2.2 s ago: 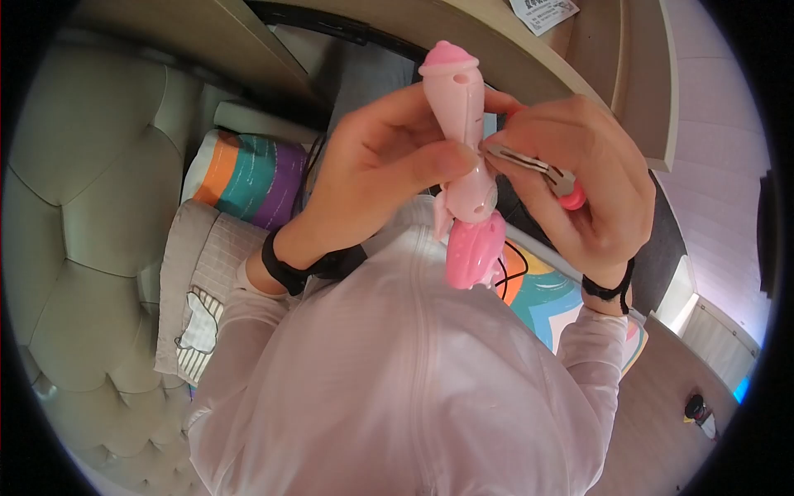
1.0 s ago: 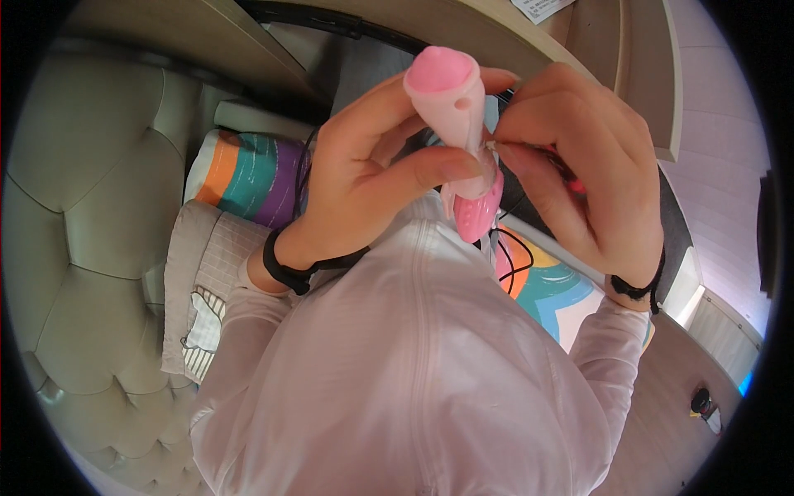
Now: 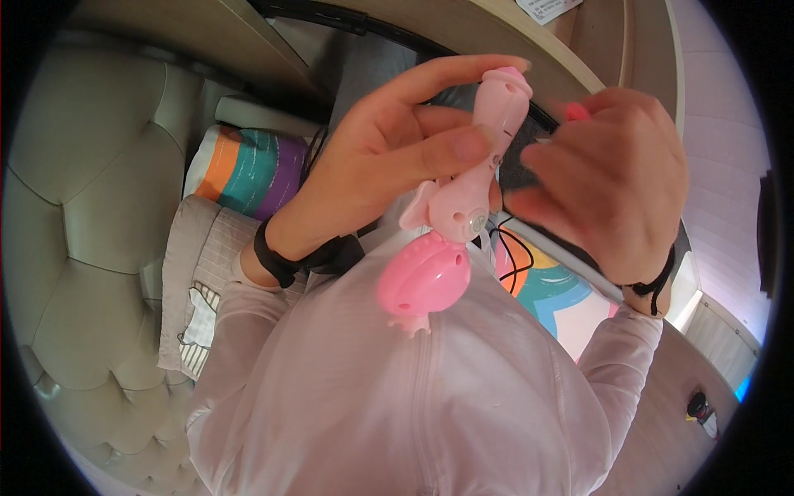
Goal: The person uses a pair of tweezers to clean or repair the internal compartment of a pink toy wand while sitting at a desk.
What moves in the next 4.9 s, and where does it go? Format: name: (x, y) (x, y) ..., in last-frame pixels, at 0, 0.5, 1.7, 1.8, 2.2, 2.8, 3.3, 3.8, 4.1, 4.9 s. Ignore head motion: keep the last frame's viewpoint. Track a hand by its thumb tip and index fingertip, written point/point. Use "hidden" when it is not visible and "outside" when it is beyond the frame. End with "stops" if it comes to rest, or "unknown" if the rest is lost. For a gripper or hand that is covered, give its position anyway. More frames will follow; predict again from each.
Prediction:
pink toy wand: (469, 190) (468, 183) (464, 172) (466, 161) (479, 150) (475, 149) (468, 173) (422, 129) (328, 95) (308, 73)
red-handled metal tweezers: (576, 115) (593, 222) (593, 195) (592, 180) hidden hidden hidden (755, 247) hidden hidden
pale pink battery cover: (506, 135) (503, 122) (494, 113) hidden hidden hidden (496, 116) hidden hidden hidden
left hand: (486, 138)/(494, 67) (488, 134)/(495, 65) (492, 132)/(496, 69) (486, 157)/(440, 19) (475, 164)/(439, 10) (491, 182)/outside (484, 129)/(478, 36) (425, 100)/(419, 27) (318, 64)/(304, 1) (302, 61)/(293, 11)
right hand: (528, 179)/(546, 156) (527, 162)/(537, 143) (526, 168)/(545, 147) (532, 151)/(543, 138) (480, 158)/(513, 133) (505, 125)/(521, 118) (524, 147)/(536, 137) (714, 165)/(746, 179) unknown

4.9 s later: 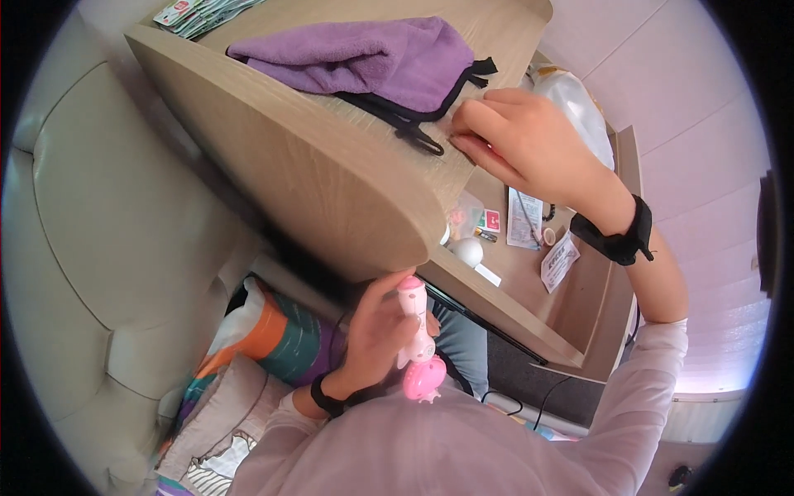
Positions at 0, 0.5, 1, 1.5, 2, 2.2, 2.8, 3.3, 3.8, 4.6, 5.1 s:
pink toy wand: (418, 335) (419, 345) (471, 385) (489, 403) (494, 409) (493, 419) (493, 420) (494, 414) (492, 416) (496, 410) (494, 406)
red-handled metal tweezers: hidden hidden hidden (545, 419) (549, 407) (565, 408) hidden hidden hidden (534, 372) (584, 334)
pale pink battery cover: hidden hidden (461, 364) (473, 378) (485, 391) (490, 397) (497, 391) hidden hidden hidden (502, 377)
left hand: (413, 324)/(407, 271) (413, 331)/(398, 273) (463, 377)/(428, 325) (494, 406)/(477, 385) (492, 411)/(474, 370) (482, 427)/(466, 342) (489, 411)/(484, 337) (490, 405)/(485, 330) (493, 404)/(498, 335) (497, 397)/(500, 331) (494, 399)/(505, 332)
right hand: (466, 143)/(476, 132) (504, 180)/(523, 170) (497, 389)/(506, 354) (497, 410)/(503, 386) (503, 408)/(500, 388) (512, 403)/(514, 377) (509, 404)/(512, 373) (509, 388)/(512, 365) (509, 392)/(504, 370) (518, 378)/(511, 371) (561, 319)/(564, 295)

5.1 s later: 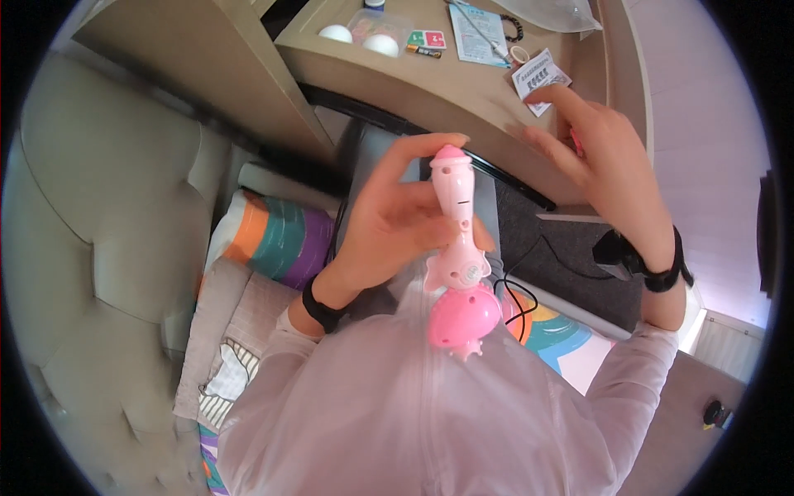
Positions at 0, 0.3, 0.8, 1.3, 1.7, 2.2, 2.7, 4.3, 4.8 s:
pink toy wand: (460, 250) (465, 231) (470, 214) (491, 208) (460, 217) (449, 222) (444, 233) (464, 237) (464, 213)
red-handled metal tweezers: (576, 141) (577, 125) (534, 126) stops
pale pink battery cover: (463, 203) (451, 195) (444, 188) (456, 182) hidden hidden hidden hidden (475, 199)
left hand: (456, 237)/(453, 139) (455, 222)/(430, 142) (449, 206)/(410, 141) (460, 199)/(455, 144) (430, 202)/(434, 183) (402, 212)/(420, 193) (403, 226)/(411, 209) (454, 212)/(470, 241) (488, 217)/(495, 187)
right hand: (545, 135)/(539, 103) (562, 133)/(555, 98) (560, 131)/(544, 87) (507, 244)/(515, 195) (483, 247)/(486, 208) (477, 250)/(477, 216) (473, 260)/(473, 230) (475, 243)/(488, 234) (497, 210)/(508, 218)

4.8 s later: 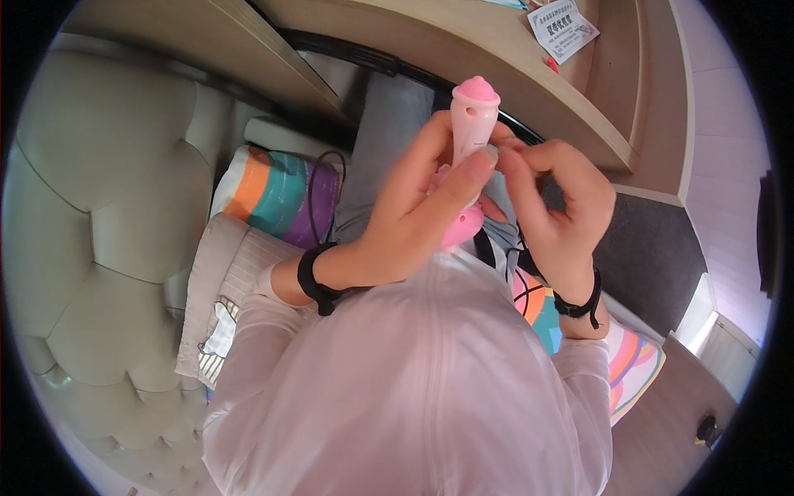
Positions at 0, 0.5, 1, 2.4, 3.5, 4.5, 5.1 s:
pink toy wand: (466, 161) (481, 179) (475, 193) (488, 200) (484, 189) (418, 120) (405, 109)
red-handled metal tweezers: (552, 64) (552, 64) (552, 64) hidden hidden (570, 105) (532, 138)
pale pink battery cover: (479, 144) (502, 161) (504, 162) (520, 173) (511, 161) (421, 90) hidden
left hand: (492, 167)/(505, 133) (503, 184)/(517, 138) (492, 219)/(503, 122) (488, 218)/(517, 156) (481, 221)/(519, 150) (389, 83)/(449, 57) (470, 137)/(424, 43)
right hand: (508, 162)/(520, 172) (512, 159)/(524, 82) (512, 190)/(516, 120) (497, 212)/(510, 110) (520, 191)/(513, 115) (565, 85)/(562, 85) (583, 137)/(570, 97)

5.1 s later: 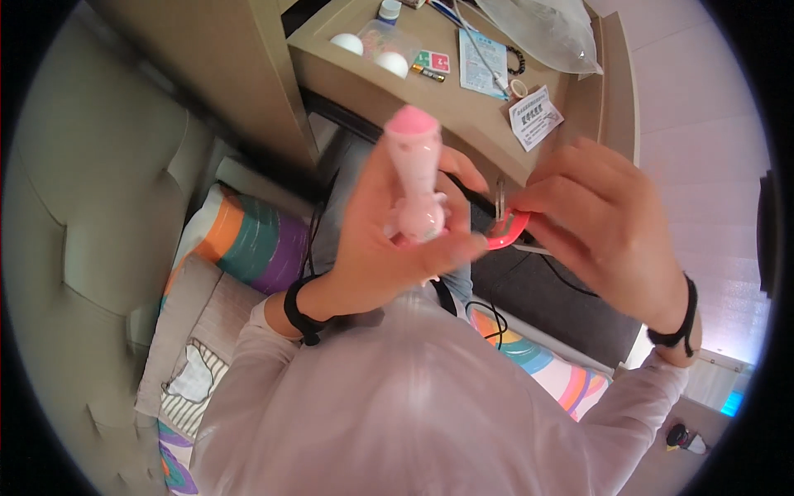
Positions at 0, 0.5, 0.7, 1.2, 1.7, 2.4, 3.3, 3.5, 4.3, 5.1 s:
pink toy wand: (419, 205) (444, 245) (462, 244) (468, 218) (475, 218) (499, 216) (494, 234) (495, 238) (483, 229) (485, 232)
red-handled metal tweezers: (506, 228) (519, 242) (522, 246) (543, 207) (549, 205) (555, 203) (551, 215) (545, 212) hidden hidden
pale pink battery cover: hidden hidden hidden (476, 172) (490, 170) (509, 169) (512, 187) (513, 191) hidden (501, 190)
left hand: (466, 231)/(443, 151) (505, 282)/(476, 210) (506, 284)/(496, 208) (442, 187)/(484, 153) (458, 184)/(491, 147) (489, 175)/(522, 161) (500, 195)/(516, 173) (505, 205)/(515, 163) (492, 186)/(498, 154) (491, 188)/(502, 163)
right hand: (546, 230)/(543, 206) (521, 263)/(522, 219) (531, 222)/(518, 216) (513, 228)/(525, 216) (502, 214)/(512, 197) (533, 185)/(539, 184) (522, 219)/(530, 152) (521, 217)/(526, 152) (507, 205)/(508, 148) (512, 203)/(519, 146)

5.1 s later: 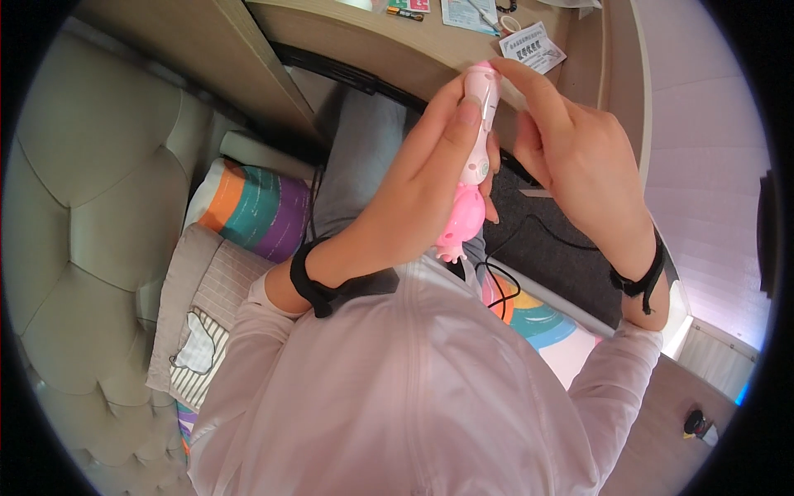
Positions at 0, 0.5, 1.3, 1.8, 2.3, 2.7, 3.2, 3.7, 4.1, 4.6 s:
pink toy wand: (475, 159) (481, 201) (482, 205) (479, 208) (469, 215) (472, 212) (464, 181) (460, 148) (461, 147) (464, 135)
red-handled metal tweezers: hidden hidden hidden hidden hidden hidden hidden (533, 166) (514, 176) (499, 168)
pale pink battery cover: (489, 109) (519, 157) (519, 158) (515, 159) hidden hidden hidden (480, 123) (483, 130) (495, 94)
left hand: (469, 100)/(490, 85) (481, 117)/(518, 152) (494, 149)/(520, 143) (488, 146)/(512, 131) (482, 150)/(501, 143) (482, 151)/(503, 132) (464, 175)/(478, 126) (468, 165)/(454, 76) (469, 168)/(455, 82) (477, 158)/(460, 73)
right hand: (508, 130)/(503, 61) (482, 199)/(532, 112) (483, 182)/(541, 125) (494, 197)/(536, 104) (493, 190)/(505, 105) (488, 185)/(499, 109) (526, 166)/(516, 93) (529, 122)/(510, 86) (497, 145)/(486, 101) (494, 121)/(485, 104)

